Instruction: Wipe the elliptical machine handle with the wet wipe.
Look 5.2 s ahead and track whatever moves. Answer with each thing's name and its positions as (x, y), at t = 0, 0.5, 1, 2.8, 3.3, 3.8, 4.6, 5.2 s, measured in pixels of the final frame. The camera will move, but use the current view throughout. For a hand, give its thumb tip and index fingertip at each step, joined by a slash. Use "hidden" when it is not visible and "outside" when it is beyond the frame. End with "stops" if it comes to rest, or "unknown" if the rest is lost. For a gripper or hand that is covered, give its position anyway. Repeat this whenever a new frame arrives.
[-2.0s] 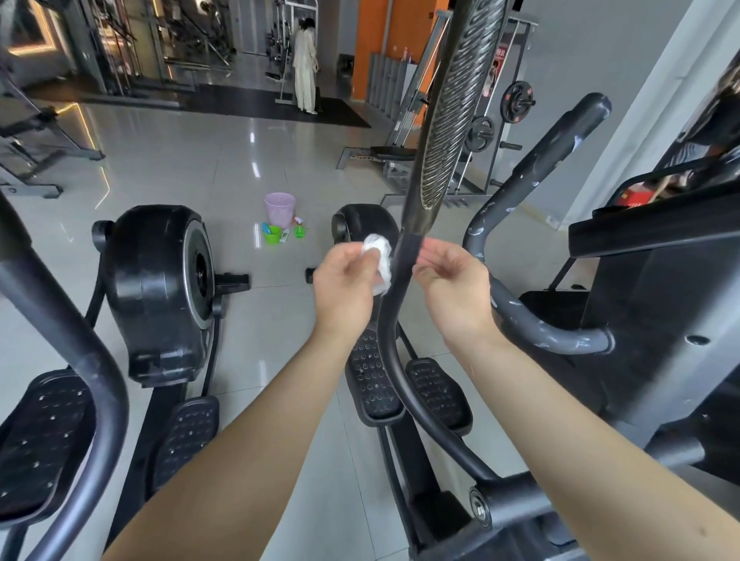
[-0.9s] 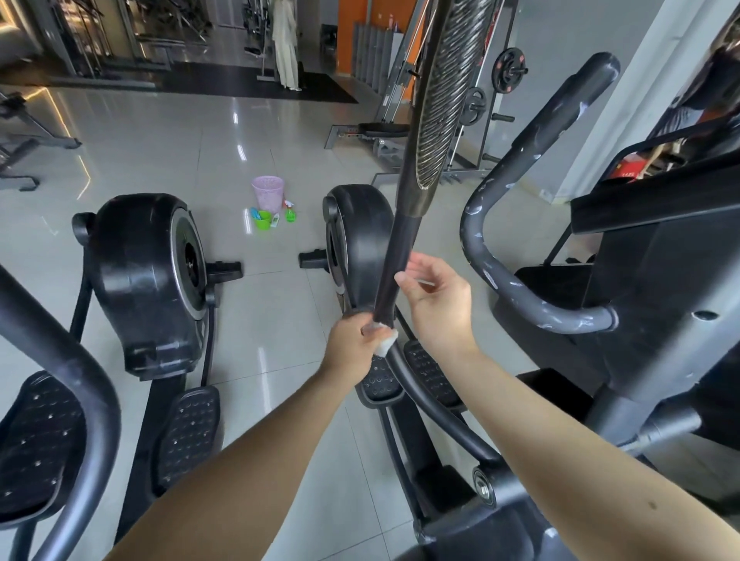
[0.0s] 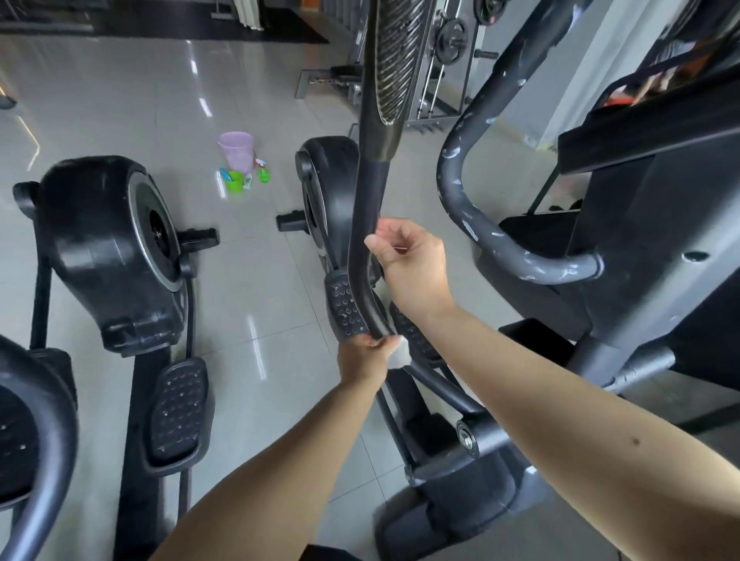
white wet wipe: (398, 353) (398, 356) (342, 293) (290, 197) (332, 176) (363, 164) (391, 177) (341, 166)
left hand: (397, 340)/(385, 355) (395, 346)/(382, 354) (330, 279)/(339, 274) (278, 195)/(287, 188) (329, 164)/(340, 166) (358, 160)/(368, 163) (393, 173)/(395, 173) (351, 162)/(349, 161)
right hand: (373, 241)/(376, 231) (373, 239)/(377, 229) (355, 289)/(348, 284) (283, 199)/(289, 195) unknown

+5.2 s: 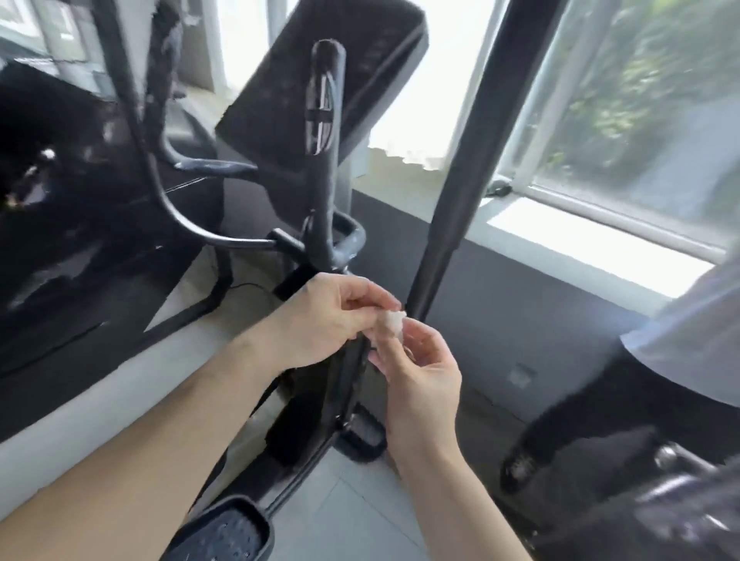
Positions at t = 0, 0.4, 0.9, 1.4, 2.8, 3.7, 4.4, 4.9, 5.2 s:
white wet wipe: (394, 323) (441, 193) (422, 258) (413, 299) (386, 363) (326, 242) (320, 27) (319, 32) (317, 48)
left hand: (387, 312)/(396, 308) (420, 223)/(437, 205) (401, 268)/(415, 277) (392, 306)/(402, 307) (379, 357)/(383, 365) (308, 237)/(316, 230) (311, 35)/(331, 37) (317, 43)/(333, 39) (315, 41)/(331, 36)
right hand: (387, 323)/(390, 321) (457, 213)/(453, 197) (438, 266)/(429, 260) (424, 302)/(426, 308) (395, 394)/(381, 377) (327, 230)/(322, 240) (320, 28)/(316, 33) (328, 41)/(319, 40) (326, 61)/(316, 58)

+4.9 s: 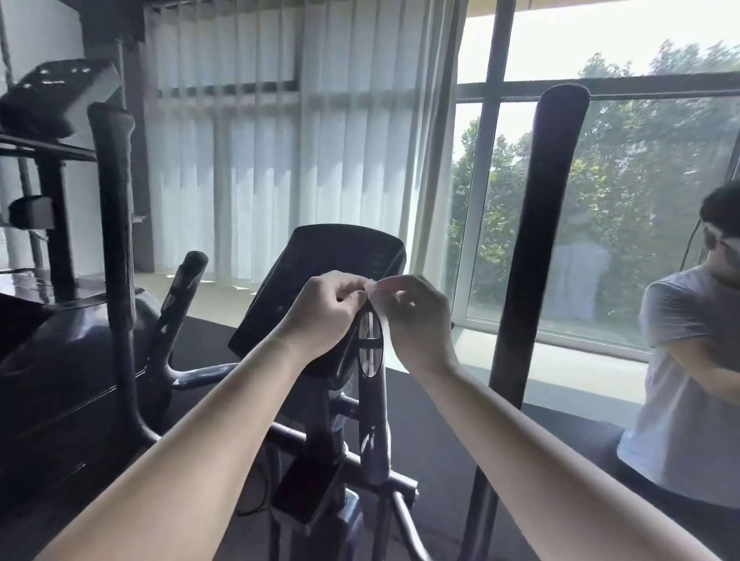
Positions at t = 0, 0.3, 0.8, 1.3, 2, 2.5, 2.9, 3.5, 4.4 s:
white wet wipe: (371, 288) (368, 297) (363, 289) (361, 288) (359, 286) (374, 292) (387, 297) (365, 297) (375, 282)
left hand: (360, 290)/(370, 284) (360, 289)/(370, 283) (339, 298)/(371, 288) (344, 312)/(359, 298) (331, 317)/(363, 291) (339, 316)/(363, 302) (335, 309)/(359, 298) (345, 310)/(379, 285) (348, 309)/(376, 285)
right hand: (376, 292)/(373, 295) (374, 304)/(370, 305) (376, 291)/(363, 295) (350, 311)/(334, 320) (373, 281)/(363, 289) (359, 299)/(346, 307) (399, 292)/(389, 301) (372, 294)/(369, 298) (384, 284)/(381, 294)

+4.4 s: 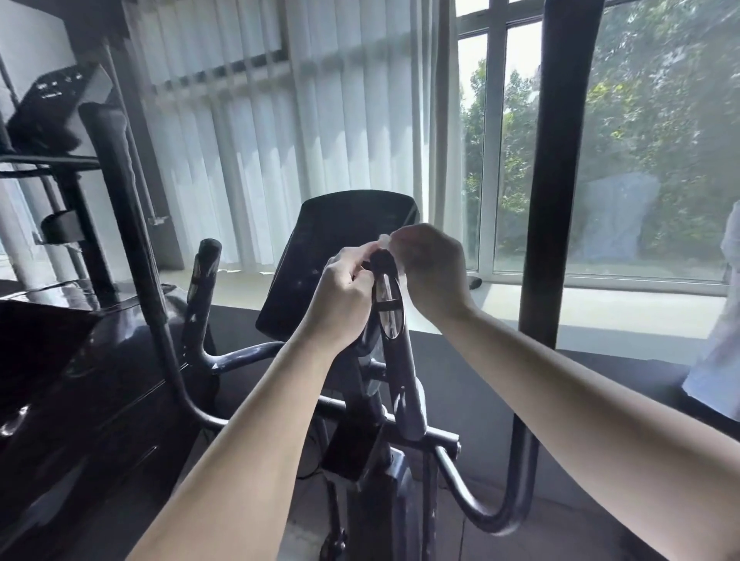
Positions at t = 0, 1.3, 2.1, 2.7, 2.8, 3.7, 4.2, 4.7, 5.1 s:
white wet wipe: (385, 242) (449, 353) (369, 270) (370, 315) (371, 317) (373, 341) (374, 343) (417, 324) (396, 350)
left hand: (362, 274)/(387, 245) (445, 335)/(441, 339) (349, 273)/(373, 248) (344, 298)/(378, 245) (343, 298)/(376, 245) (344, 299)/(375, 246) (368, 294)/(371, 261) (366, 319)/(379, 302) (373, 321)/(383, 309)
right hand: (394, 243)/(392, 253) (456, 373)/(461, 369) (386, 266)/(378, 276) (386, 315)/(379, 325) (386, 319)/(380, 327) (379, 337)/(374, 341) (379, 340)/(377, 342) (432, 317)/(424, 322) (405, 341)/(405, 348)

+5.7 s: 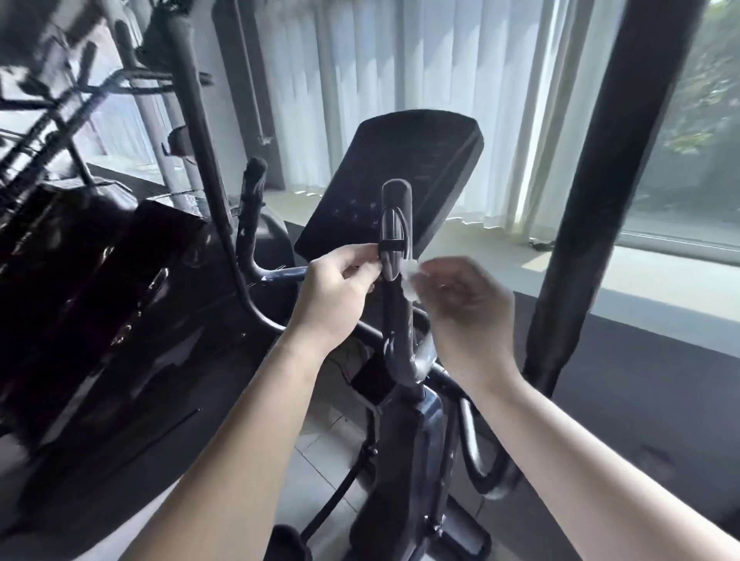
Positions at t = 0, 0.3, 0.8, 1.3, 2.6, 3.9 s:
white wet wipe: (409, 278) (397, 300) (392, 289) (399, 284) (401, 356) (412, 272)
left hand: (377, 258)/(393, 252) (374, 272)/(390, 264) (368, 281)/(383, 271) (369, 306)/(381, 296) (376, 309)/(394, 296) (376, 300)/(389, 301)
right hand: (413, 277)/(419, 277) (401, 305)/(398, 303) (400, 283)/(399, 284) (406, 273)/(404, 273) (415, 355)/(409, 355) (421, 263)/(419, 267)

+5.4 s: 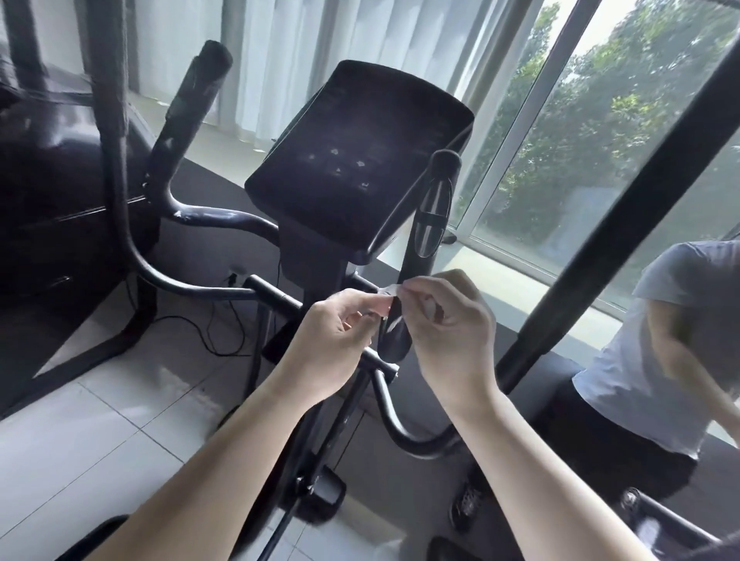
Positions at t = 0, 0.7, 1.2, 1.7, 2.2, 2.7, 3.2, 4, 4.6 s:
white wet wipe: (391, 291) (379, 327) (378, 353) (382, 357) (398, 326) (399, 313) (377, 352) (395, 310) (392, 306)
left hand: (373, 313)/(394, 305) (354, 324)/(393, 304) (362, 325)/(389, 309) (384, 349)/(388, 346) (397, 323)/(396, 322) (398, 312)/(390, 305) (378, 347)/(377, 345) (399, 262)/(406, 267) (410, 263)/(407, 261)
right hand: (409, 294)/(406, 292) (399, 326)/(393, 321) (392, 353)/(387, 347) (397, 357)/(387, 354) (427, 341)/(418, 322) (428, 338)/(418, 321) (399, 363)/(397, 354) (408, 317)/(400, 296) (405, 306)/(400, 299)

